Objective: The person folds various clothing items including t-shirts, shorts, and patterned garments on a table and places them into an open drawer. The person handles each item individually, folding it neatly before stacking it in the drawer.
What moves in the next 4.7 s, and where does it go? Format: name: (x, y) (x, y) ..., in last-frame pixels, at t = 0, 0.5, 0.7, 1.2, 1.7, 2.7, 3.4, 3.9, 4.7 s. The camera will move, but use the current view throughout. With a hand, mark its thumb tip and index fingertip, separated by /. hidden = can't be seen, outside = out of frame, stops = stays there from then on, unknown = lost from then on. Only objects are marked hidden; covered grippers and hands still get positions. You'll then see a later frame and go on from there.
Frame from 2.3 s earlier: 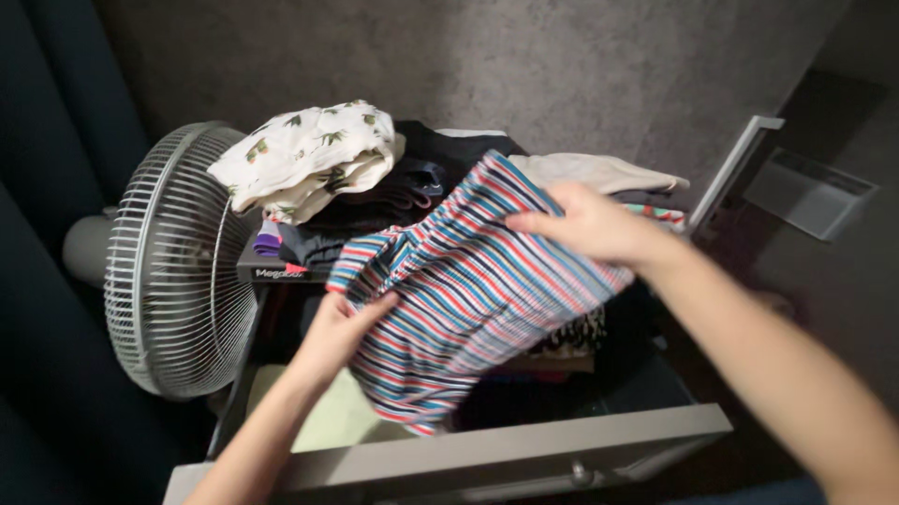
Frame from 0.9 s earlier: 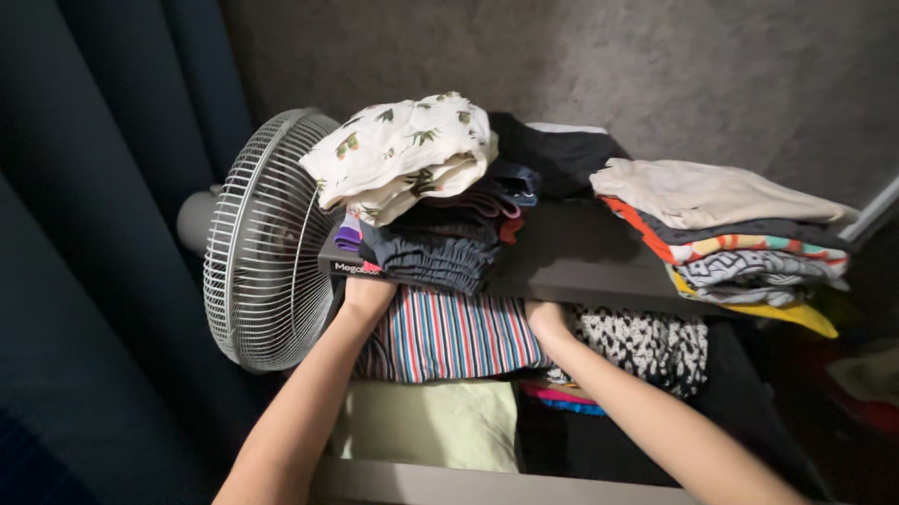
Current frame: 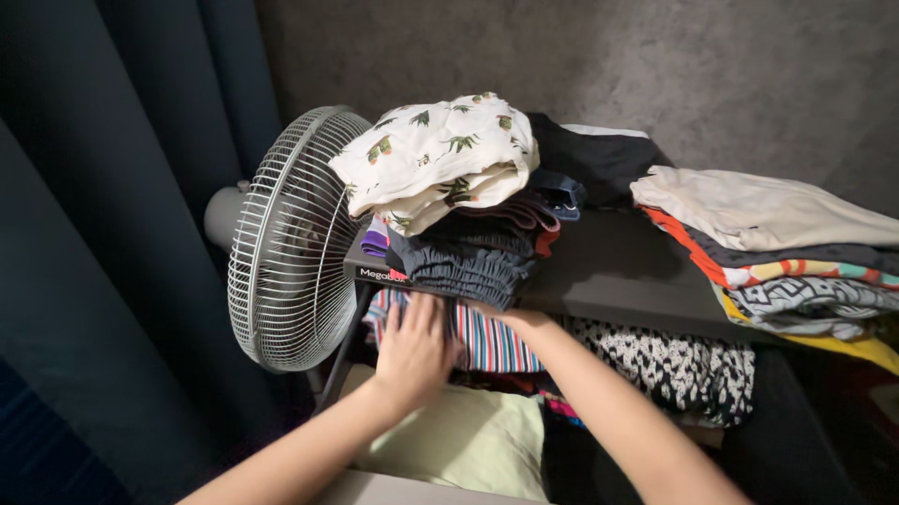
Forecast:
multicolored striped top: (461, 334) (471, 333) (484, 331) (477, 334) (478, 331) (478, 346) stops
left hand: (461, 343)/(438, 292) (403, 328)/(414, 287) (409, 321)/(416, 281) (446, 367)/(471, 324) (408, 333)/(420, 293) (528, 385)/(549, 357) (566, 407)/(581, 343) (557, 407)/(588, 344) outside/(577, 492)
right hand: (458, 284)/(457, 266) (488, 274)/(491, 256) (503, 275)/(509, 257) (512, 272)/(521, 253) (517, 318)/(527, 289) (745, 386)/(724, 368) (870, 286)/(870, 221) (861, 282)/(861, 227) (873, 263)/(855, 231)

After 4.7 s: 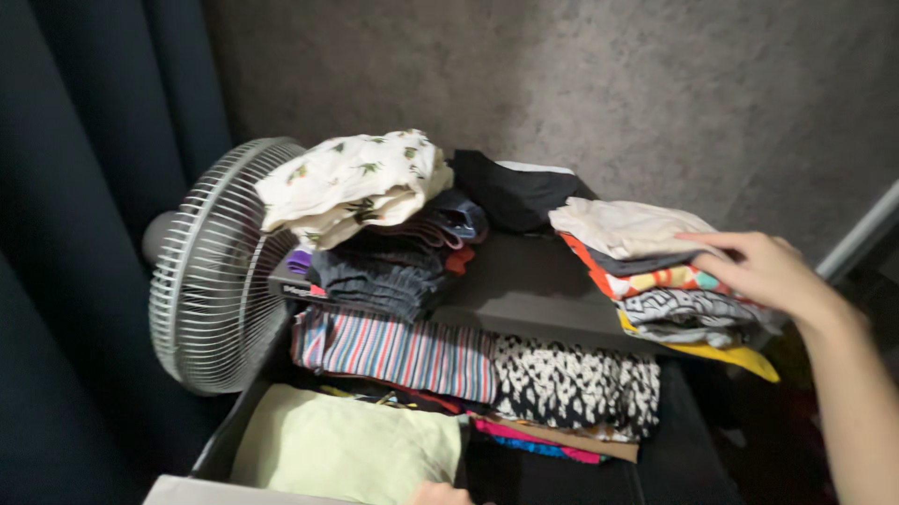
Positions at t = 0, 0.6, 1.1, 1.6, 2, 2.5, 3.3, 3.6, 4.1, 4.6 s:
white cactus-print garment: (354, 184) (354, 184) (354, 184) (354, 184) (326, 168) (318, 160) (337, 128) (348, 93) (385, 36) (610, 254)
left hand: outside/(479, 498) outside outside outside/(487, 485) (386, 404)/(400, 389) (279, 229)/(278, 172) (306, 187)/(267, 126) (306, 164)/(265, 108) (313, 120)/(144, 59) (480, 241)/(435, 125)
right hand: (695, 265)/(686, 241) (690, 255)/(675, 226) (666, 254)/(656, 202) (366, 226)/(312, 144) (346, 164)/(338, 153) (321, 163)/(317, 153) (367, 129)/(344, 118) (354, 82)/(348, 76) outside (674, 131)/(657, 121)

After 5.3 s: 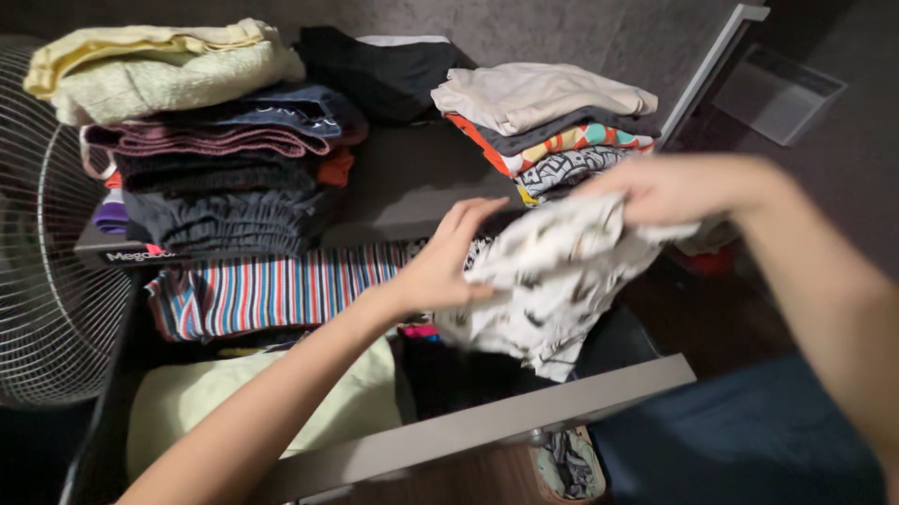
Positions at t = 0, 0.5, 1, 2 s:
white cactus-print garment: (559, 274) (500, 349) (488, 358) (493, 356)
left hand: (496, 295)/(505, 195) (454, 377)/(464, 381) (432, 360)/(434, 378) (429, 398)/(463, 368)
right hand: (618, 223)/(563, 221) (515, 310)/(510, 314) (529, 325)/(532, 332) (535, 370)/(480, 322)

